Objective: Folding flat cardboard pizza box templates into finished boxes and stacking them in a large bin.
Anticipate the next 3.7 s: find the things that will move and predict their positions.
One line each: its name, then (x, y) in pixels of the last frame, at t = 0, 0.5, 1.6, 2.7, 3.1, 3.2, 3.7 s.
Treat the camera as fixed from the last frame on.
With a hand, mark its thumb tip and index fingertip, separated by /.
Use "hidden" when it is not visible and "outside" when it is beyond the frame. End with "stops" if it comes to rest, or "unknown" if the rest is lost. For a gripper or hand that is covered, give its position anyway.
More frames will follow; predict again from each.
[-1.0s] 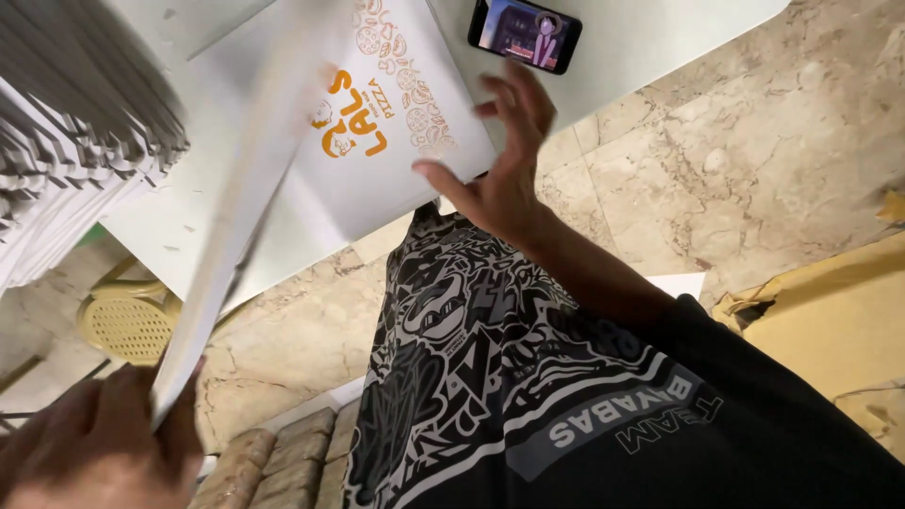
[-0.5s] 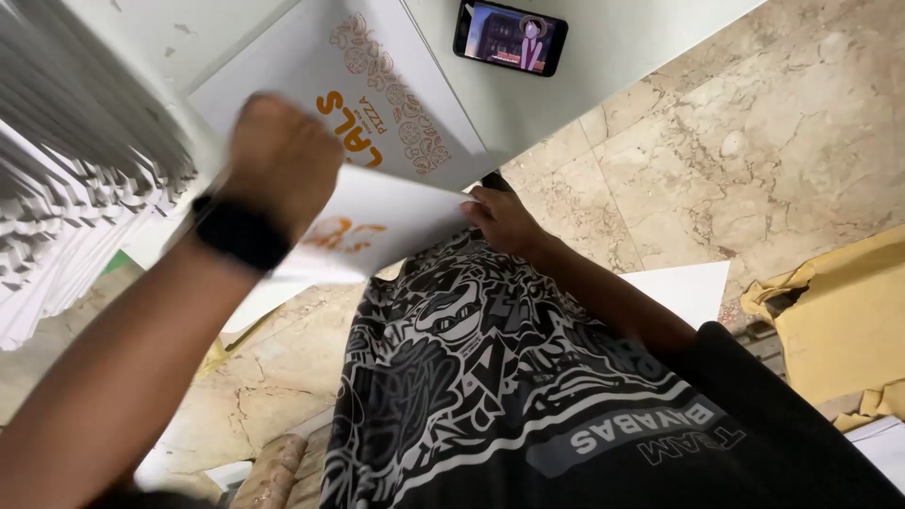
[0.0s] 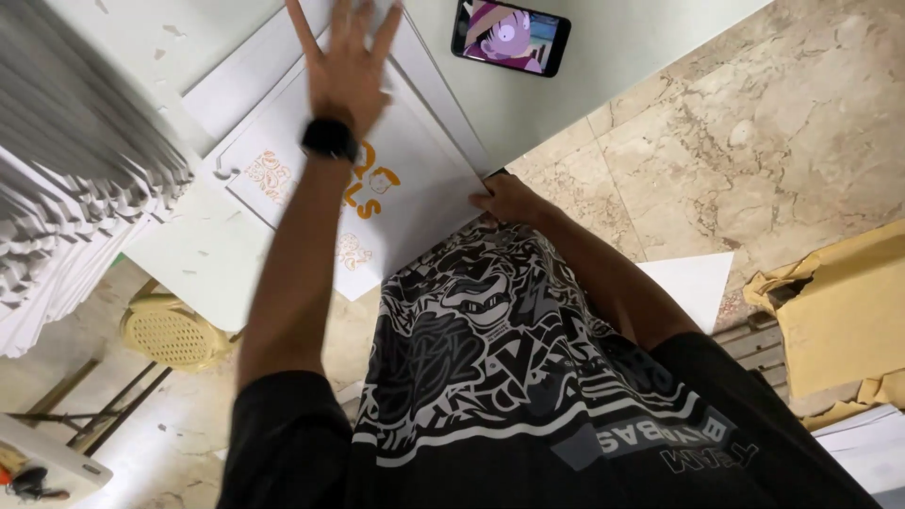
white Lal's Pizza flat cardboard box template: (346, 173) (341, 169) (341, 173) (337, 172) (336, 172) (337, 172) (329, 163)
left hand: (398, 100)/(399, 1) (463, 182)/(396, 128) (462, 211)/(415, 139) (465, 202)/(414, 139) (468, 203)/(413, 139) (465, 205)/(414, 140) (461, 211)/(410, 143)
right hand: (470, 199)/(475, 208) (469, 206)/(491, 214) (485, 189)/(486, 218) (460, 193)/(482, 215) (454, 201)/(482, 209) (457, 199)/(475, 218) (424, 228)/(452, 240)

